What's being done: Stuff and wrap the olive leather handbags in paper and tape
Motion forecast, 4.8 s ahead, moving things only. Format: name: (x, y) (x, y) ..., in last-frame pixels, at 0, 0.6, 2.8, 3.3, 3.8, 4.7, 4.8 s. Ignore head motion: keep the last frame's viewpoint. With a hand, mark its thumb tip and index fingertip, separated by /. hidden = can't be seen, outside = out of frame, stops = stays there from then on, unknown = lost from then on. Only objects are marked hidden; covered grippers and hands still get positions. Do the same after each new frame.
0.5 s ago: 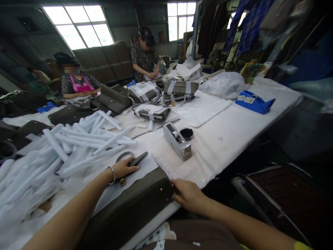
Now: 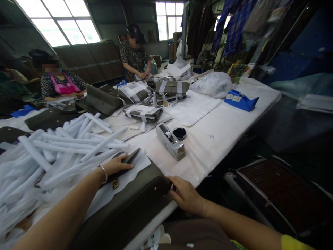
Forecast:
olive leather handbag: (124, 200) (135, 189) (121, 197) (121, 197) (124, 194) stops
long white tissue paper strip: hidden hidden (165, 196) (171, 196) (168, 203) stops
left hand: (134, 164)/(129, 155) (146, 149)/(143, 149) (109, 141)/(107, 143) (123, 146)/(121, 149) (116, 202)/(113, 179) (89, 238)/(68, 222) (89, 240)/(69, 225)
right hand: (171, 193)/(165, 180) (183, 184)/(178, 171) (167, 201)/(169, 204) (171, 197)/(179, 203) (170, 178)/(168, 161) (164, 196)/(164, 185) (165, 198)/(164, 182)

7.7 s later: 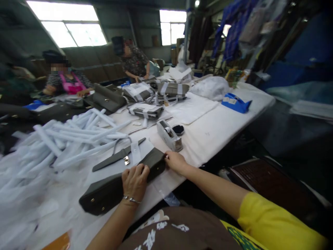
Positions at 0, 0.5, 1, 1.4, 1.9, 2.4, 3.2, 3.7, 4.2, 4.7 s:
olive leather handbag: (124, 176) (119, 176) (116, 183) (118, 182) (119, 180) (114, 186) (118, 179) (115, 177) (119, 174) (121, 173)
left hand: (145, 171)/(150, 167) (142, 188)/(144, 176) (83, 220)/(88, 214) (84, 216)/(91, 219) (87, 210)/(90, 199) (95, 203)/(96, 189) (118, 191)/(115, 177) (122, 185)/(117, 170) (118, 192)/(120, 176) (117, 192)/(118, 178)
right hand: (165, 160)/(164, 157) (145, 179)/(133, 168) (144, 177)/(131, 178) (147, 178)/(134, 182) (147, 180)/(136, 185) (149, 181)/(138, 186) (138, 180)/(129, 182) (142, 179)/(134, 174) (141, 172)/(137, 164) (142, 173)/(139, 161)

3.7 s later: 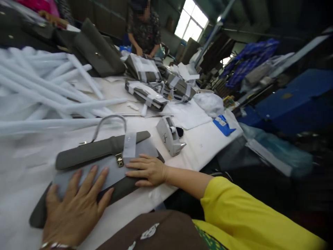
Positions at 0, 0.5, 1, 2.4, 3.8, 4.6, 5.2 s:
olive leather handbag: (99, 177) (107, 173) (109, 171) (114, 165) (114, 181) stops
white foam tube: (49, 126) (49, 126) (49, 126) (62, 121) outside (76, 248) hidden
left hand: (108, 191)/(107, 168) (100, 200)/(106, 176) (97, 200)/(102, 178) (51, 125)/(56, 119) outside/(124, 231) (127, 212)/(128, 200) (137, 165)/(133, 154)
right hand: (137, 185)/(127, 175) (139, 176)/(134, 163) (139, 176)/(136, 159) (134, 191)/(122, 190) (134, 195)/(120, 188) (142, 187)/(119, 185) (137, 190)/(120, 190)

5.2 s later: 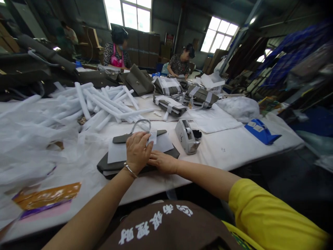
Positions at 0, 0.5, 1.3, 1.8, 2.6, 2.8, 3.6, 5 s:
flat white foam pad: hidden hidden hidden hidden hidden hidden (61, 103) (148, 140)
left hand: (152, 143)/(150, 136) (154, 150)/(152, 143) (157, 154)/(155, 144) (150, 155)/(151, 144) (130, 158)/(131, 150) (129, 157)/(130, 149) (70, 117)/(67, 116) (137, 146)/(144, 141)
right hand: (153, 168)/(142, 163) (167, 165)/(162, 153) (172, 163)/(169, 154) (148, 156)/(145, 143) (146, 170)/(141, 153) (146, 170)/(140, 153) (147, 168)/(142, 153) (149, 167)/(146, 154)

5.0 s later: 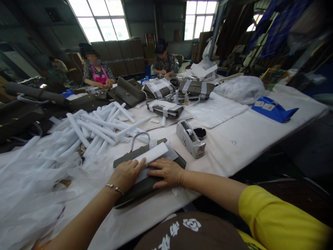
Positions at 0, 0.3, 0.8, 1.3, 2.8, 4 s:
flat white foam pad: (148, 157) (148, 157) (142, 163) stops
left hand: (137, 168)/(144, 160) (137, 172)/(146, 162) (137, 174)/(145, 164) (143, 176)/(145, 167) (153, 156)/(156, 154) (155, 159)/(158, 153)
right hand: (155, 189)/(149, 175) (156, 189)/(148, 173) (153, 188)/(146, 165) (151, 187)/(146, 166) (151, 186)/(147, 165) (166, 176)/(161, 171)

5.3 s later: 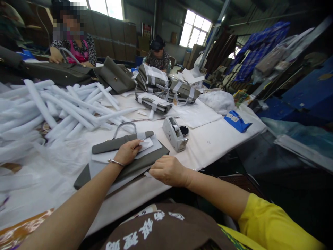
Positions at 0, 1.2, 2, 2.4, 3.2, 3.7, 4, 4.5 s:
long white tissue paper strip: (148, 174) (155, 182) (148, 161) (148, 156) (146, 154) stops
flat white foam pad: (124, 151) (123, 151) (124, 152) (123, 152) (122, 152) (118, 153) stops
left hand: (141, 147)/(144, 142) (140, 145)/(142, 144) (140, 146)/(142, 144) (139, 146)/(141, 142) (139, 145)/(141, 143) (144, 151)/(145, 151) (144, 151)/(145, 151) (144, 155)/(147, 155)
right hand: (153, 176)/(154, 178) (156, 186)/(155, 181) (147, 154)/(147, 159) (147, 150)/(145, 153) (145, 150)/(147, 153) (147, 150)/(147, 150) (149, 150)/(148, 151) (146, 149)/(147, 152)

